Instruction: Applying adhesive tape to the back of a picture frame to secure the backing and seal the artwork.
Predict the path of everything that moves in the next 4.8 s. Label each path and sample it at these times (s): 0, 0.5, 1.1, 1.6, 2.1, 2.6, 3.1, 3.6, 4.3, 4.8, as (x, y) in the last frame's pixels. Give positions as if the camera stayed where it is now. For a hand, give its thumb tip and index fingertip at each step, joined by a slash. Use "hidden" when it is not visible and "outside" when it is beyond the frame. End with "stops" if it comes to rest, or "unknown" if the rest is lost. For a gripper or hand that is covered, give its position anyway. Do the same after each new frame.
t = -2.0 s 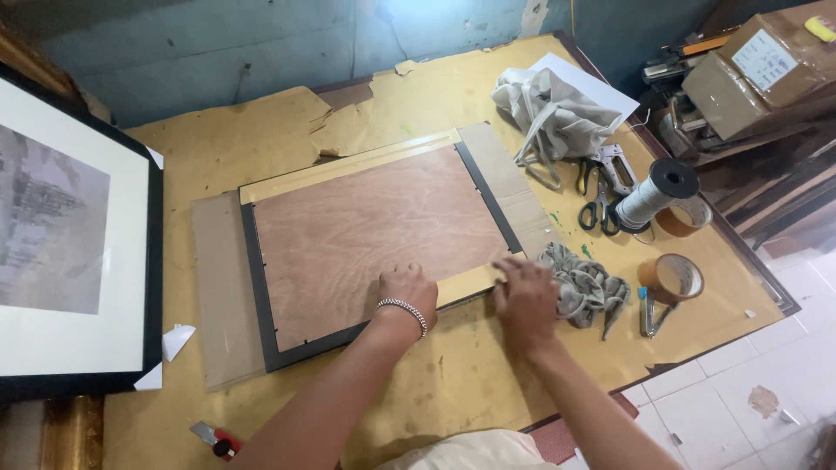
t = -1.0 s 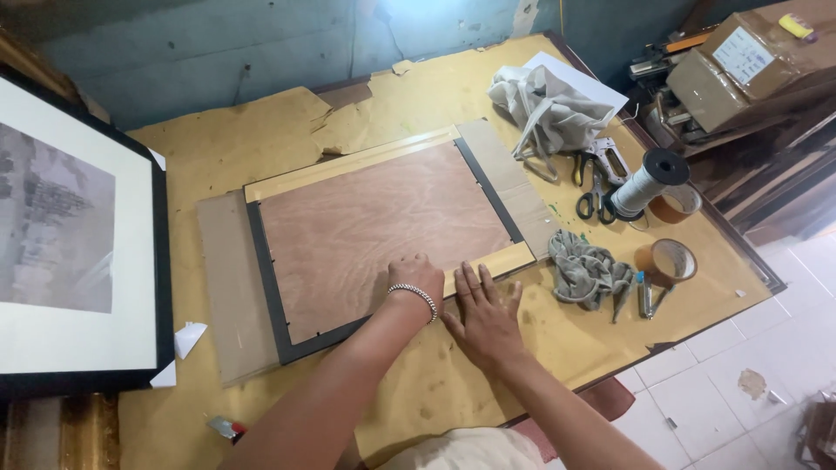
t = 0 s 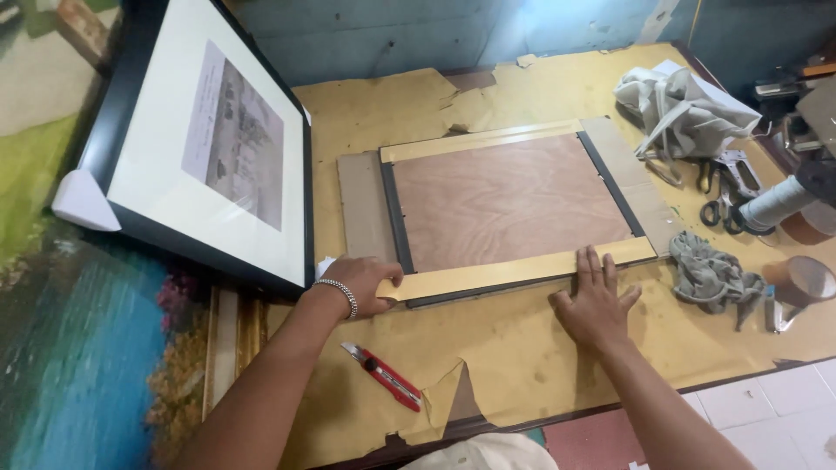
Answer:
tan adhesive tape roll: (388, 289) (389, 297) (389, 299) (392, 299) (391, 299) (390, 300) (394, 297) (394, 297) (393, 303) (374, 309)
red utility knife: (385, 377) (385, 377) (385, 377) (385, 377) (385, 377) (437, 347) (414, 312) (415, 306) (414, 331) (448, 281)
left hand: (391, 304)/(393, 287) (389, 305)/(396, 293) (388, 302)/(394, 293) (389, 302)/(395, 295) (389, 302)/(395, 292) (386, 303)/(395, 288) (384, 301)/(399, 276) (386, 301)/(403, 277) (386, 280)/(396, 278) (382, 323)/(377, 269)
right hand: (563, 296)/(577, 251) (561, 298)/(577, 253) (551, 299)/(571, 255) (409, 334)/(405, 288) (395, 350)/(397, 332) (434, 361)/(448, 356) (408, 315)/(425, 317) (410, 318)/(426, 315) (406, 346)/(427, 346) (446, 295)/(460, 295)

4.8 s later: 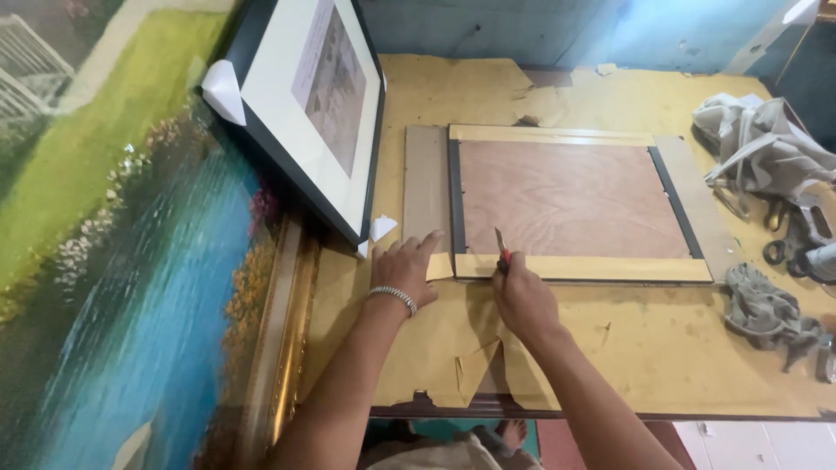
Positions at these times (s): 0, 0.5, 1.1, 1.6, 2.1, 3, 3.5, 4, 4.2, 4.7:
tan adhesive tape roll: (434, 268) (454, 257) (581, 277) (609, 323) stops
red utility knife: (504, 258) (485, 294) (512, 310) stops
small grey rag: (768, 312) (768, 312) (768, 312) (768, 312) (768, 312) (768, 312) (768, 312) (755, 292) (748, 293) (698, 309)
left hand: (433, 285)/(437, 234) (461, 255)/(449, 229) (623, 307)/(640, 281) (507, 265)/(495, 238) (503, 265)/(496, 238) (502, 266)/(496, 239) (510, 263)/(494, 240) (658, 307)/(649, 269) (704, 325)/(702, 286) (663, 303)/(628, 266)
right hand: (497, 273)/(510, 276) (511, 294)/(502, 271) (606, 284)/(579, 262) (629, 259)/(615, 259) (630, 263)/(615, 259) (633, 262)/(616, 259) (620, 277)/(612, 277) (767, 301)/(796, 284) (770, 311)/(797, 285) (680, 280)/(679, 253)

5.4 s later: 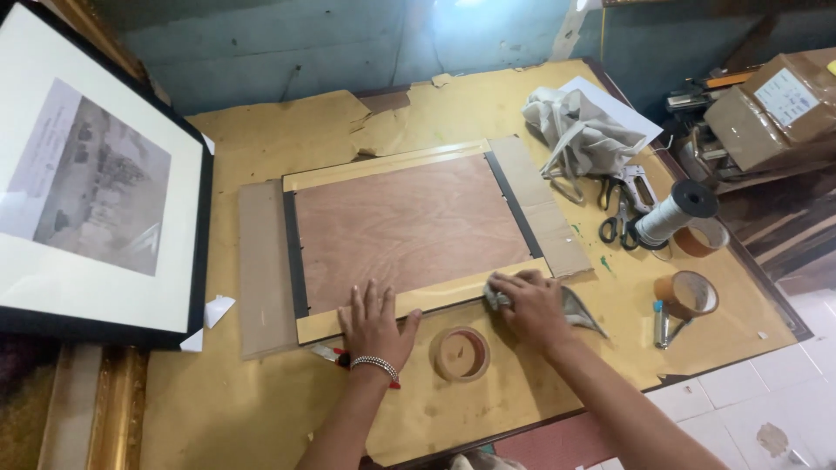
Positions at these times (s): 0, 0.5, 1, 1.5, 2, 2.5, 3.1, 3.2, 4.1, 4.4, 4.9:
small grey rag: (542, 303) (517, 297) (389, 321) (509, 298) (383, 324) (379, 328) (351, 342) (352, 341) (384, 336) (378, 332) (456, 317)
left hand: (419, 312)/(390, 289) (306, 320)/(279, 306) (299, 323)/(283, 306) (294, 325)/(281, 306) (287, 329)/(280, 306) (283, 335)/(278, 306) (280, 338)/(276, 307) (279, 340)/(276, 308) (284, 343)/(277, 313) (288, 339)/(276, 311) (337, 325)/(327, 284)
right hand: (503, 307)/(489, 284) (496, 309)/(472, 290) (351, 352)/(323, 336) (493, 299)/(478, 282) (345, 350)/(319, 331) (335, 355)/(322, 328) (303, 360)/(296, 339) (299, 351)/(290, 330) (349, 364)/(335, 339) (328, 365)/(325, 333) (407, 333)/(403, 322)

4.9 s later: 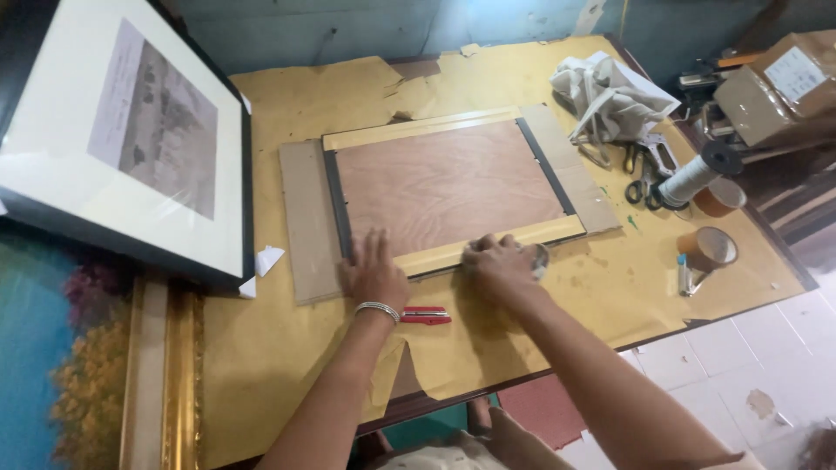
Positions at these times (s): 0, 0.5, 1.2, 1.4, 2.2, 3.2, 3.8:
small grey rag: (512, 260) (563, 251) (527, 255) (543, 248) (607, 257) (638, 255) (534, 241)
left hand: (395, 270)/(386, 230) (471, 288)/(466, 250) (469, 293)/(457, 252) (476, 293)/(452, 240) (500, 287)/(478, 248) (513, 262)/(515, 236) (392, 268)/(392, 248)
right hand: (467, 274)/(459, 266) (525, 254)/(517, 245) (471, 274)/(463, 255) (496, 261)/(483, 249) (562, 246)/(550, 233) (589, 246)/(584, 230) (487, 270)/(474, 261)

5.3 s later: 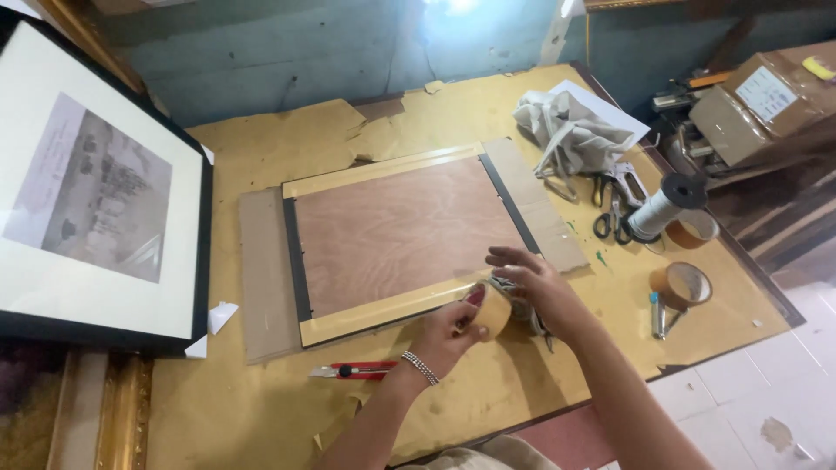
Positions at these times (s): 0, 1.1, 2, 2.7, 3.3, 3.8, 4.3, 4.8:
tan adhesive tape roll: (485, 309) (265, 326) (268, 317) (303, 307) (308, 296) (315, 292) (316, 293) (309, 289)
left hand: (486, 329)/(481, 322) (266, 366)/(260, 372) (266, 352)/(274, 340) (311, 313)/(285, 284) (320, 296)/(305, 298) (313, 278)/(306, 295) (314, 280)/(306, 295) (316, 288)/(304, 296)
right hand: (499, 271)/(486, 253) (262, 350)/(235, 296) (266, 342)/(245, 286) (310, 222)/(301, 208) (292, 192)/(290, 187) (288, 189)/(287, 183) (285, 191)/(285, 181) (277, 188)/(281, 181)

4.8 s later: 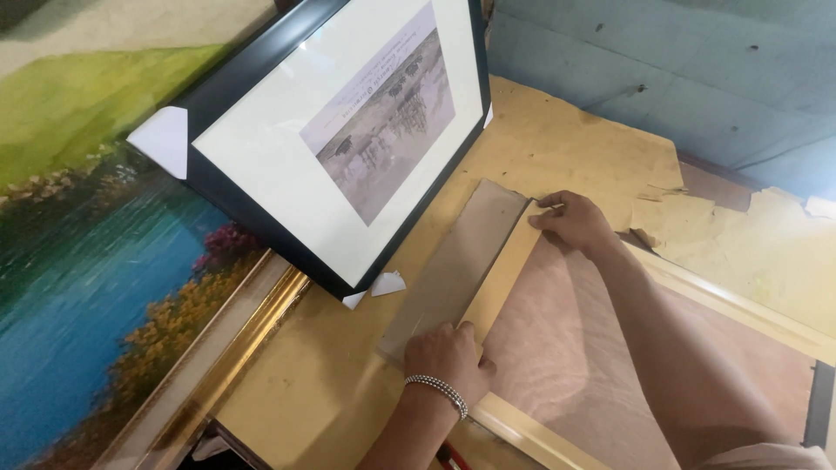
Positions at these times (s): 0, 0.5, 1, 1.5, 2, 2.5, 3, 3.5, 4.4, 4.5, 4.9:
tan adhesive tape roll: (473, 339) (475, 340) (475, 338) (476, 340) (435, 408) (435, 410) (434, 402) hidden hidden hidden hidden
left hand: (483, 362)/(466, 356) (481, 361)/(467, 356) (484, 363)/(468, 355) (483, 361)/(465, 356) (450, 423)/(429, 410) (441, 433)/(428, 422) (442, 428)/(427, 430) (443, 427)/(429, 424) (443, 435)/(429, 417) (441, 441)/(426, 418) (437, 461)/(429, 419)
right hand: (530, 219)/(538, 210) (532, 220)/(541, 208) (531, 219)/(541, 209) (520, 215)/(544, 210) (518, 216)/(540, 214) (516, 220)/(539, 217) (516, 221)/(537, 220) (489, 267)/(529, 229) (462, 393)/(506, 331) (477, 399)/(513, 342) outside

